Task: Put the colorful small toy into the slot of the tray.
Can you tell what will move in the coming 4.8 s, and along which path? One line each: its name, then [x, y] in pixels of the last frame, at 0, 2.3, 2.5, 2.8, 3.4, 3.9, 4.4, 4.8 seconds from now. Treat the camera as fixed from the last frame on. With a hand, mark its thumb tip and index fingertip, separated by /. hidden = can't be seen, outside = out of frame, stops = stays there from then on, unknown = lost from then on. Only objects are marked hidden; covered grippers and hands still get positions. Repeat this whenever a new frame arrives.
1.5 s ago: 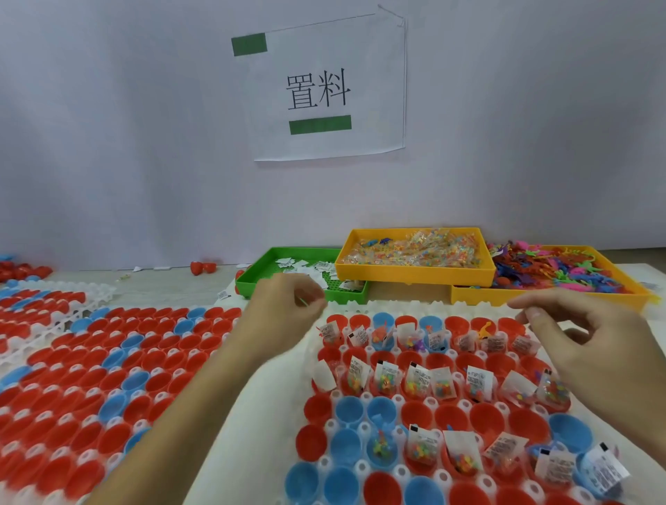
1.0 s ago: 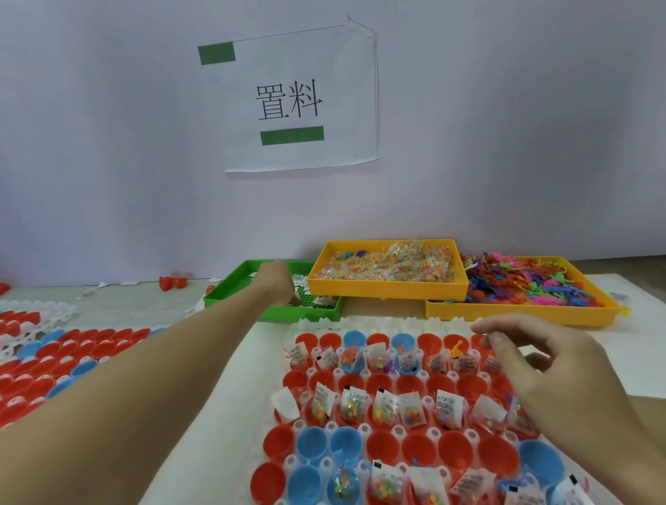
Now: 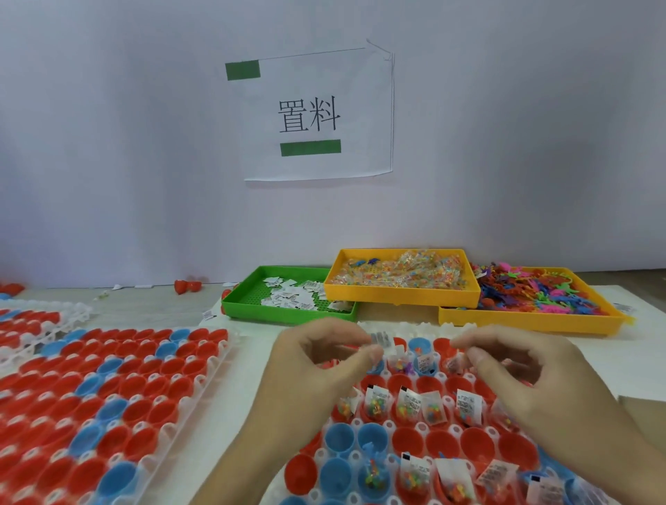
white printed paper slip: [381, 338] hidden [370, 484] stops
small red plastic toy: hidden hidden hidden hidden hidden hidden [503, 289] [464, 303]
left hand: [382, 350]/[379, 344] [336, 344]/[352, 346] [308, 338]/[326, 336] [289, 345]/[307, 339] [276, 347]/[295, 343] stops

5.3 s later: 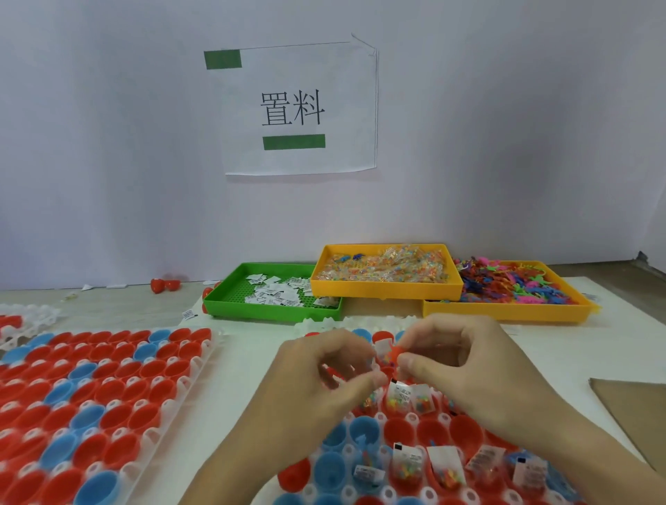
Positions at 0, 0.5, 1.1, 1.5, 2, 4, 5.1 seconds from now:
small red plastic toy: [394, 355] [334, 394] [342, 455] [335, 457] [327, 453] stops
left hand: [384, 371]/[386, 361] [333, 401]/[342, 394] [342, 454]/[338, 454] [341, 453]/[340, 442] [307, 380]/[314, 380] [308, 359]/[322, 371] [274, 295]/[281, 301]
right hand: [394, 357]/[392, 350] [394, 354]/[381, 349] [407, 342]/[388, 344] [411, 342]/[393, 343] [381, 259]/[374, 255] unknown

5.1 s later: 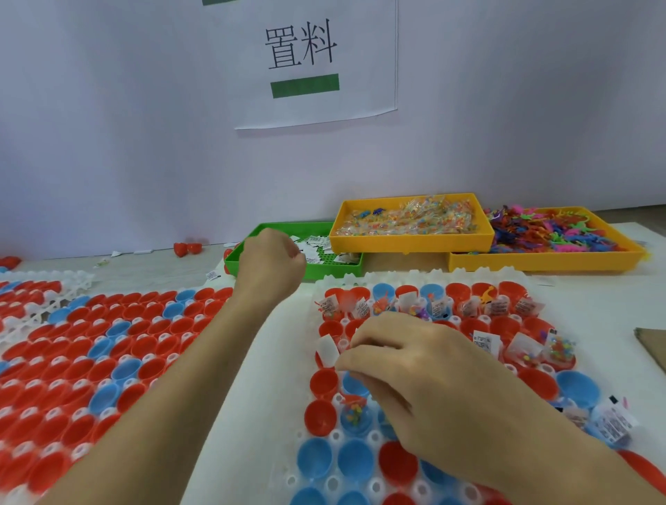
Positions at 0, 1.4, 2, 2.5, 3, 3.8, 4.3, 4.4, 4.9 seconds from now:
white printed paper slip: hidden [304, 232] [338, 270] [385, 325] [359, 404] [358, 413] [356, 420] stops
left hand: [293, 252]/[300, 258] [301, 226]/[301, 228] [335, 274]/[350, 264] [361, 330]/[380, 315] [297, 303]/[321, 291] [295, 304]/[319, 293] [284, 311]/[310, 303] [281, 314]/[306, 304] [273, 315]/[296, 306]

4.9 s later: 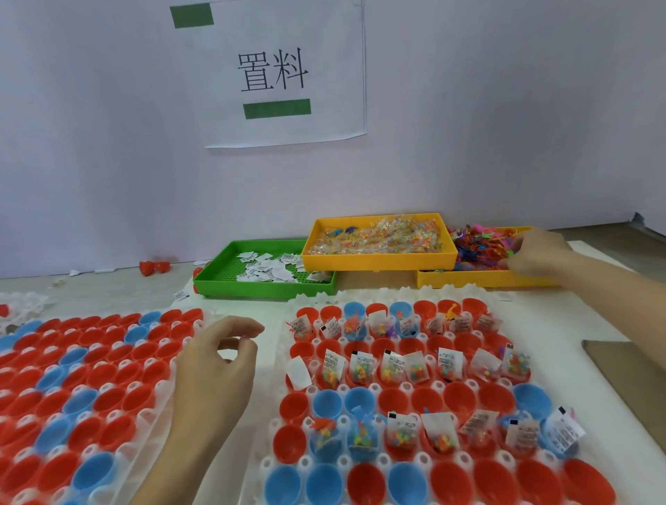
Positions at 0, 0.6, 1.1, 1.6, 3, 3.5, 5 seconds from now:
small green plastic toy: hidden [507, 246] [378, 340] [346, 377] [291, 430] [287, 436] [287, 436]
left hand: [243, 337]/[266, 328] [249, 334]/[271, 324] [299, 330]/[321, 326] [351, 381]/[352, 368] [302, 438]/[308, 427] [293, 383]/[302, 379] [256, 329]/[269, 330]
right hand: [504, 264]/[516, 258] [511, 233]/[507, 234] [386, 321]/[375, 318] [365, 361]/[352, 356] [380, 338]/[366, 343] [410, 327]/[400, 313] [418, 221]/[422, 218]

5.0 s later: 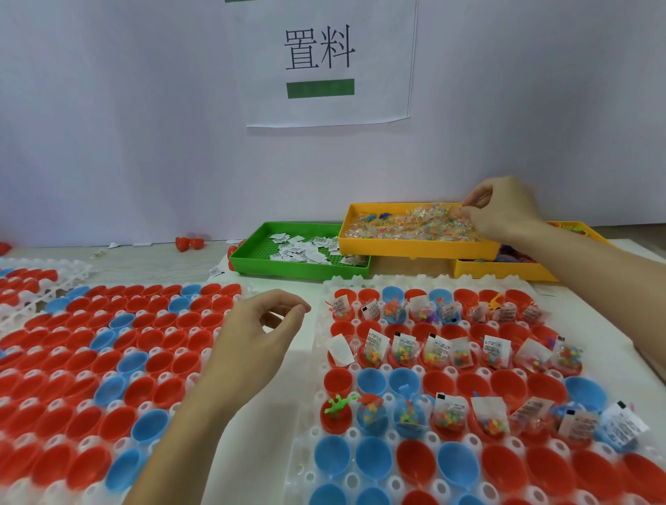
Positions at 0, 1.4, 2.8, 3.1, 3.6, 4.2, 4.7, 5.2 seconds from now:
clear bag of colorful beads: [465, 212] [387, 345] [333, 409] [334, 406] [336, 412] stops
left hand: [299, 305]/[313, 306] [380, 352]/[392, 338] [343, 411]/[351, 409] [351, 408]/[356, 404] [354, 385]/[355, 382] [304, 243]/[305, 247] [313, 253]/[294, 261] [344, 227]/[347, 248]
right hand: [459, 209]/[464, 206] [408, 357]/[381, 330] [428, 329]/[406, 321] [430, 326]/[408, 317] [435, 323]/[413, 315] [453, 307]/[434, 299] [464, 299]/[451, 294] [460, 303]/[443, 299]

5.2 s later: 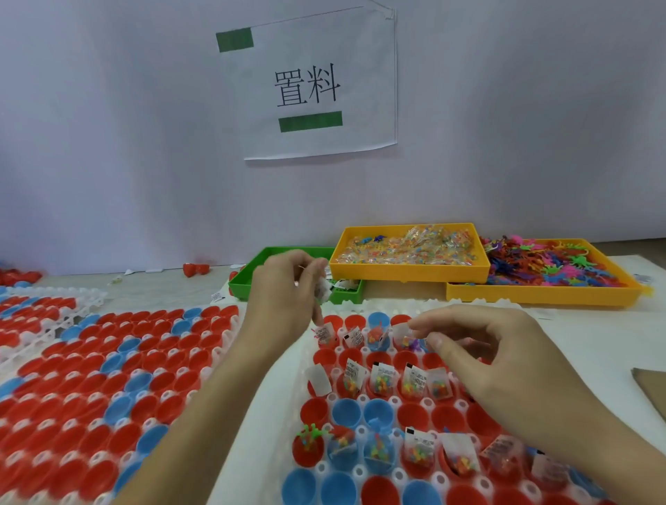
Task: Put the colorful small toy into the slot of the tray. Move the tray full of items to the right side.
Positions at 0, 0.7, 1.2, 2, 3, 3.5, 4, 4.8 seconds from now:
white printed paper slip: [323, 289] [309, 398] [305, 425] [323, 433] [317, 447] hidden hidden [305, 456]
left hand: [322, 258]/[325, 279] [326, 380]/[322, 380] [333, 416]/[324, 402] [332, 410]/[325, 414] [329, 441]/[312, 426] [285, 391]/[279, 418] [137, 364]/[147, 368] outside
right hand: [428, 335]/[407, 332] [404, 362]/[379, 359] [406, 358]/[382, 353] [402, 360]/[380, 356] [279, 471]/[276, 410] unknown

